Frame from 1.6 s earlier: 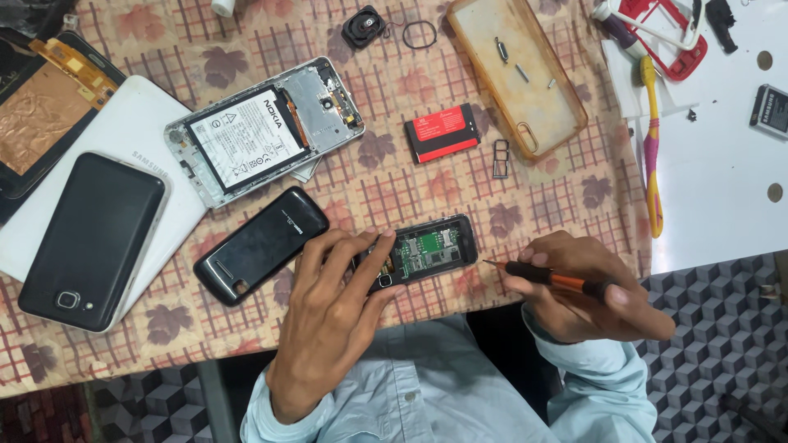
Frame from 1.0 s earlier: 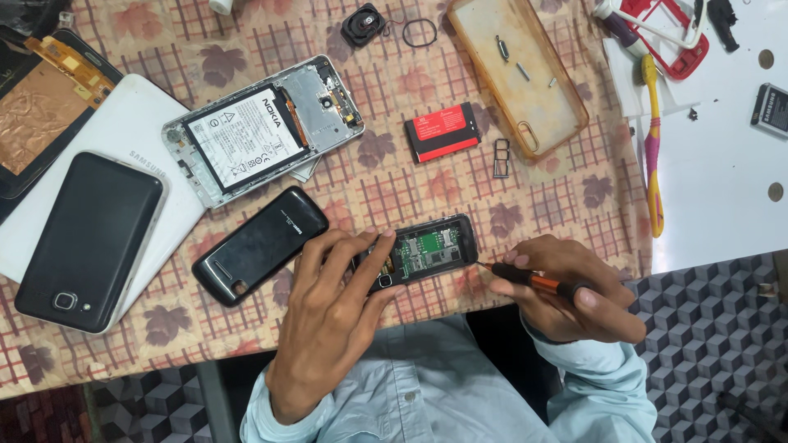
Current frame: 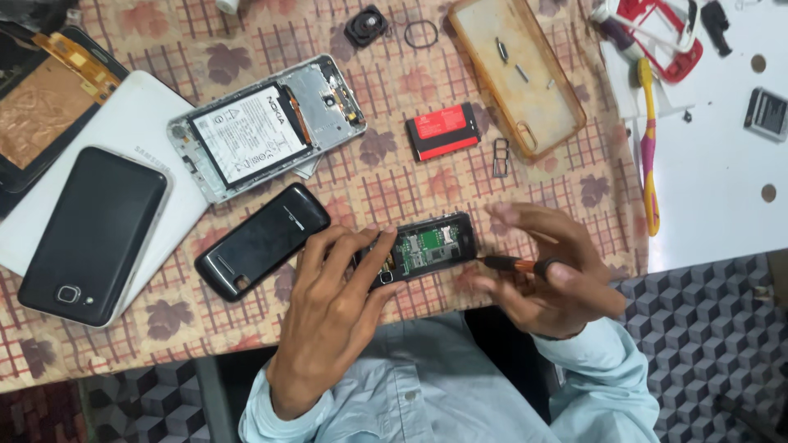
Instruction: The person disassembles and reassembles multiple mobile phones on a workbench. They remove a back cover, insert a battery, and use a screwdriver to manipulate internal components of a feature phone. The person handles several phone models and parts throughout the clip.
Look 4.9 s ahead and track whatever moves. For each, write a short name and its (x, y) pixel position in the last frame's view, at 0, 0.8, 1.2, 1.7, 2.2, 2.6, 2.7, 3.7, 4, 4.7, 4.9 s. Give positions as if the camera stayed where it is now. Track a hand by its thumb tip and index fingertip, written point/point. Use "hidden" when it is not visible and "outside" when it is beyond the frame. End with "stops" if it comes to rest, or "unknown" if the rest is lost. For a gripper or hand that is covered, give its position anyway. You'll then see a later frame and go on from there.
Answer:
orange and black screwdriver: (517, 265) (513, 262) (499, 295) (513, 269) (515, 272) (521, 262) (518, 273) (524, 267) (519, 270) (550, 279) (564, 255)
right hand: (480, 275)/(548, 265) (499, 273)/(550, 258) (470, 270)/(507, 304) (495, 274)/(544, 271) (505, 253)/(556, 271) (484, 280)/(561, 260) (502, 279)/(556, 270) (509, 276)/(561, 259) (486, 292)/(565, 273) (509, 269)/(595, 273) (533, 254)/(634, 253)

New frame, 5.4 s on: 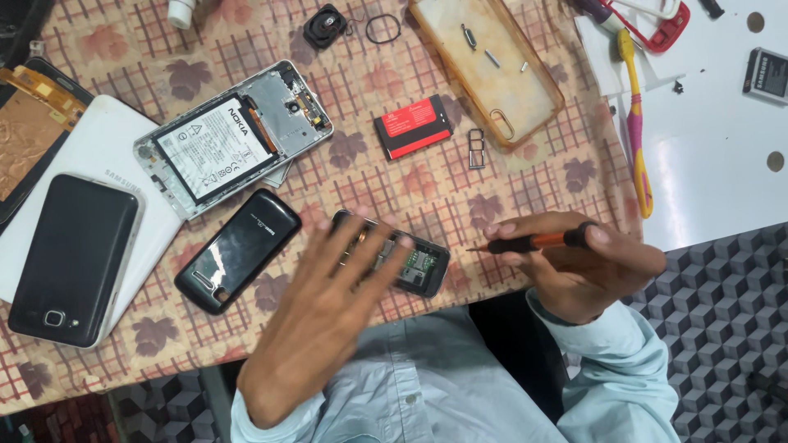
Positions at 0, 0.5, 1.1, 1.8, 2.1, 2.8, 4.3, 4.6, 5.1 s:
orange and black screwdriver: (539, 241) (512, 259) (493, 290) (477, 303) (485, 309) (460, 297) (473, 299) (462, 290) (454, 299)
left hand: (356, 293)/(404, 239) (407, 319)/(429, 269) (417, 329)/(419, 250) (416, 331)/(421, 245) (410, 323)/(419, 246) stops
right hand: (521, 246)/(594, 224) (505, 268)/(551, 241) (466, 293)/(521, 265) (452, 304)/(495, 291) (471, 303)/(486, 302) (459, 308)/(442, 276) (510, 306)/(456, 298) (492, 314)/(495, 292) (418, 315)/(471, 313)

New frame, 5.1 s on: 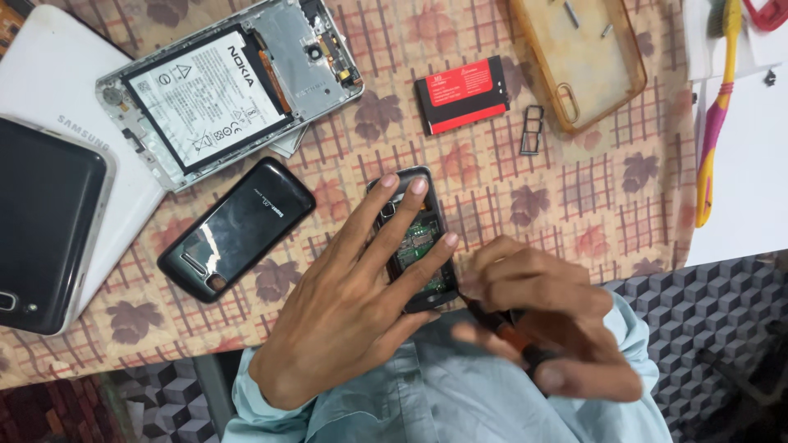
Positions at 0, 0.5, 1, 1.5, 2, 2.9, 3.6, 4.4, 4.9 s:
right hand: (452, 336)/(536, 364) (513, 376)/(493, 325) (527, 375)/(505, 362) (461, 356)/(540, 360) (468, 355)/(551, 369) (491, 357)/(513, 332) (500, 369)/(549, 359) (486, 362)/(559, 364) (478, 352)/(549, 356)

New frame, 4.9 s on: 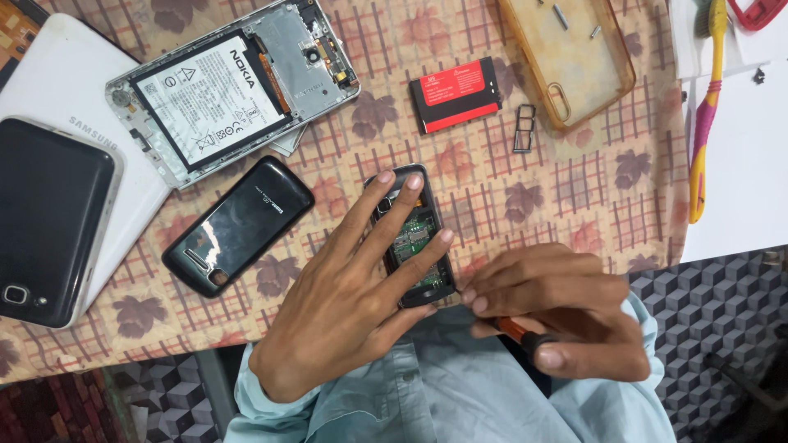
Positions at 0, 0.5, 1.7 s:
orange and black screwdriver: (505, 325) (500, 312) (503, 309)
right hand: (473, 342)/(540, 343) (478, 331)/(498, 304) (464, 340)/(541, 330)

